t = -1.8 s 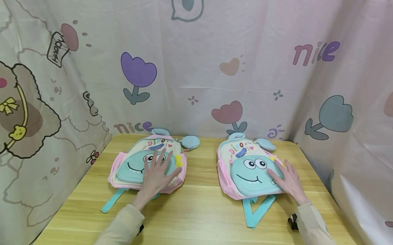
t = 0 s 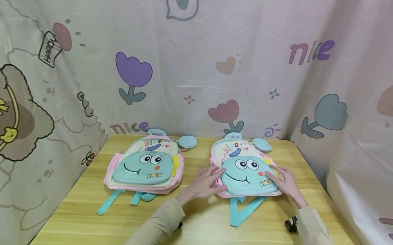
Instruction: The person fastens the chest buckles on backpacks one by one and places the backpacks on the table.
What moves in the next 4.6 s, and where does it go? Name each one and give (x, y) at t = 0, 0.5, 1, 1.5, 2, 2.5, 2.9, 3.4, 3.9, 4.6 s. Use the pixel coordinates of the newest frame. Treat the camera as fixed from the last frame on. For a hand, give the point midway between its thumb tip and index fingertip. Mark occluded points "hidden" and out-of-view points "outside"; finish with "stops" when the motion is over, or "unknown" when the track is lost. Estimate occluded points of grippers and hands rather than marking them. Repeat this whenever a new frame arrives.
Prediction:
pink and teal dinosaur backpack: (244, 167) (241, 168) (242, 168) (242, 167) (240, 166) (240, 163) (240, 158) (243, 155) (243, 153) (237, 155)
right hand: (266, 171) (269, 171) (273, 171) (275, 168) (275, 164) (273, 156) (271, 145) (266, 131) (257, 123) (243, 121)

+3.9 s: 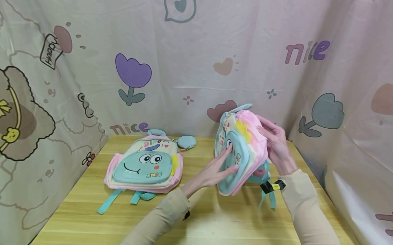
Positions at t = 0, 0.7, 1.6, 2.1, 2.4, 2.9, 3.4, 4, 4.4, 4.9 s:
pink and teal dinosaur backpack: (241, 152) (235, 153) (229, 155) (226, 156) (223, 156) (219, 157) (214, 159) (221, 161) (228, 163) (235, 165)
left hand: (232, 154) (226, 144) (217, 136) unknown
right hand: (254, 122) (240, 120) (231, 130) (223, 137) (221, 143) (216, 154) (225, 160) (228, 169) (235, 172) (243, 173)

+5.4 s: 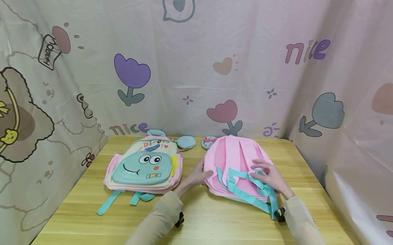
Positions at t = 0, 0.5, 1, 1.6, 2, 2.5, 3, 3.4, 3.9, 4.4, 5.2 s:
left hand: (207, 165) (216, 164) (234, 175) (233, 178) (232, 176) (229, 167) (230, 169) (229, 173) (229, 178) stops
right hand: (249, 174) (252, 175) (253, 176) (253, 176) (254, 175) (254, 176) (254, 176) (254, 176) (253, 180) stops

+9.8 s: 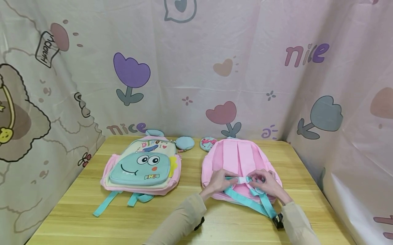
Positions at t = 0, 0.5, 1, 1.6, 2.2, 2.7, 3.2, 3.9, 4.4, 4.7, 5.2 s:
left hand: (236, 180) (236, 182) (235, 181) (222, 177) (189, 168) (156, 163) (135, 164) (120, 172) (122, 173) stops
right hand: (246, 182) (246, 182) (246, 182) (245, 169) (215, 165) (185, 168) (167, 172) (164, 176) (163, 176) (165, 174) (166, 171)

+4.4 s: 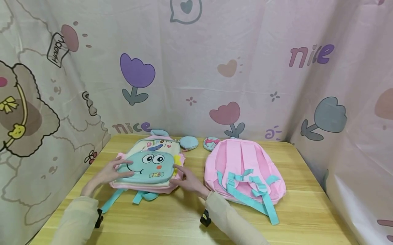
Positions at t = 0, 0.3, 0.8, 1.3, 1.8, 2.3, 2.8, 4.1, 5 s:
pink and teal dinosaur backpack: (150, 163) (151, 163) (152, 162) (155, 161) (159, 159) (164, 157) (167, 153) (164, 148) (159, 149)
left hand: (127, 171) (127, 170) (129, 170) (132, 167) (137, 164) (143, 160) (152, 152) (151, 118) (149, 118)
right hand: (167, 174) (168, 173) (170, 169) (170, 163) (172, 157) (174, 147) (174, 138) (162, 124) (158, 127)

